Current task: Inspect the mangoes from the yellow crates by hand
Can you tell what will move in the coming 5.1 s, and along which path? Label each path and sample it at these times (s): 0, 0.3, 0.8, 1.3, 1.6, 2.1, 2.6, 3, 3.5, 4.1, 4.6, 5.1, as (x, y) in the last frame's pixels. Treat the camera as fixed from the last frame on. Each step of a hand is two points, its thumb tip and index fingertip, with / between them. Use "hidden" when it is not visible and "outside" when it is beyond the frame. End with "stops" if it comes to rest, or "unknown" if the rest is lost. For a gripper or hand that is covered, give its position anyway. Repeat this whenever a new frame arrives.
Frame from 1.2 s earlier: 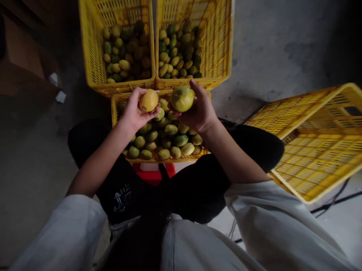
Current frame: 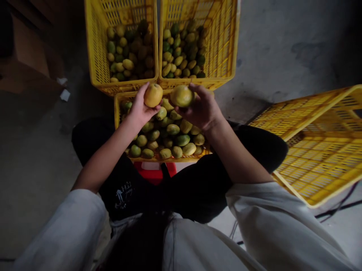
small yellow mango: (153, 95) (155, 94) (136, 120) (139, 150) (133, 148) (141, 148) (148, 147) (147, 143) (148, 142) (148, 145) (149, 145) (148, 142)
yellow-green mango: (182, 96) (185, 96) (191, 107) (190, 145) (176, 143) (183, 142) (172, 145) (170, 144) (176, 143) (174, 142) stops
left hand: (147, 78)/(152, 85) (150, 80)/(155, 87) (131, 104)/(137, 103) (133, 144)/(136, 139) (127, 141)/(132, 137) (134, 140)/(138, 134) (143, 143)/(147, 140) (141, 139)/(147, 134) (142, 137)/(148, 134) (141, 139)/(149, 135) (142, 138)/(147, 134) (143, 137)/(146, 133)
right hand: (191, 76)/(180, 88) (196, 75)/(184, 91) (200, 88)/(189, 95) (197, 138)/(189, 137) (181, 136)/(179, 133) (187, 135)/(183, 133) (177, 131)/(168, 138) (175, 134)/(171, 137) (179, 133)/(172, 134) (177, 135)/(173, 130) (178, 133)/(172, 133) (176, 135)/(171, 133)

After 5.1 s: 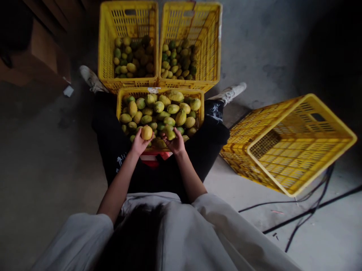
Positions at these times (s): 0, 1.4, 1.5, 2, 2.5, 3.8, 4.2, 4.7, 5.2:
left hand: (142, 127)/(146, 125) (144, 129)/(146, 129) (141, 129)/(148, 129) (142, 127)/(144, 127) (143, 130)/(149, 126) (139, 126)/(146, 126) (148, 129)/(152, 130) (145, 128)/(148, 125) (139, 126)/(143, 124)

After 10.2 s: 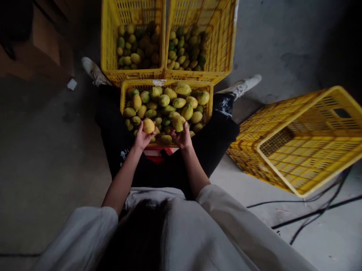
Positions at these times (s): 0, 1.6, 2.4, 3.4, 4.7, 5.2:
small yellow mango: (148, 126) (162, 94) hidden hidden hidden hidden
large elongated yellow-green mango: hidden hidden hidden (164, 106) (192, 125) (182, 119)
left hand: (142, 120)/(149, 117) (152, 82)/(161, 82) (138, 117)/(139, 115) (144, 110)/(138, 101) unknown
right hand: (183, 117)/(175, 119) (202, 136)/(202, 131) (175, 124)/(175, 121) (162, 110)/(163, 101) (198, 120)/(194, 115) (191, 115)/(184, 112)

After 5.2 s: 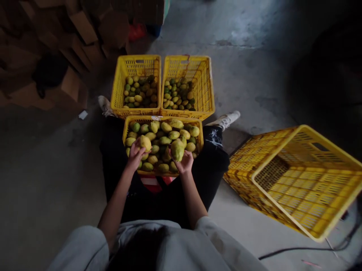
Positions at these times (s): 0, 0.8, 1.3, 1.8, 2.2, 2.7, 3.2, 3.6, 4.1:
oval yellow mango: (145, 143) (143, 151) (145, 149) (143, 150) (142, 151) (144, 149) (145, 149) (143, 152) (146, 149)
large elongated yellow-green mango: (177, 150) (174, 154) (175, 150) (175, 152) (170, 153) (173, 148) (177, 155) (172, 150) (176, 149)
left hand: (145, 147)/(140, 138) (138, 146)/(143, 144) (140, 147)/(144, 143) (138, 147)/(143, 144) (137, 148)/(142, 143) (139, 147)/(142, 144) (141, 146)/(143, 144) (138, 148)/(144, 146) (141, 147)/(144, 145)
right hand: (184, 147)/(178, 143) (181, 144)/(171, 147) (178, 145)/(171, 144) (181, 145)/(173, 146) (174, 152)/(171, 148) (177, 147)/(174, 144) (184, 145)/(177, 143) (176, 150)/(174, 143) (184, 144)/(176, 144)

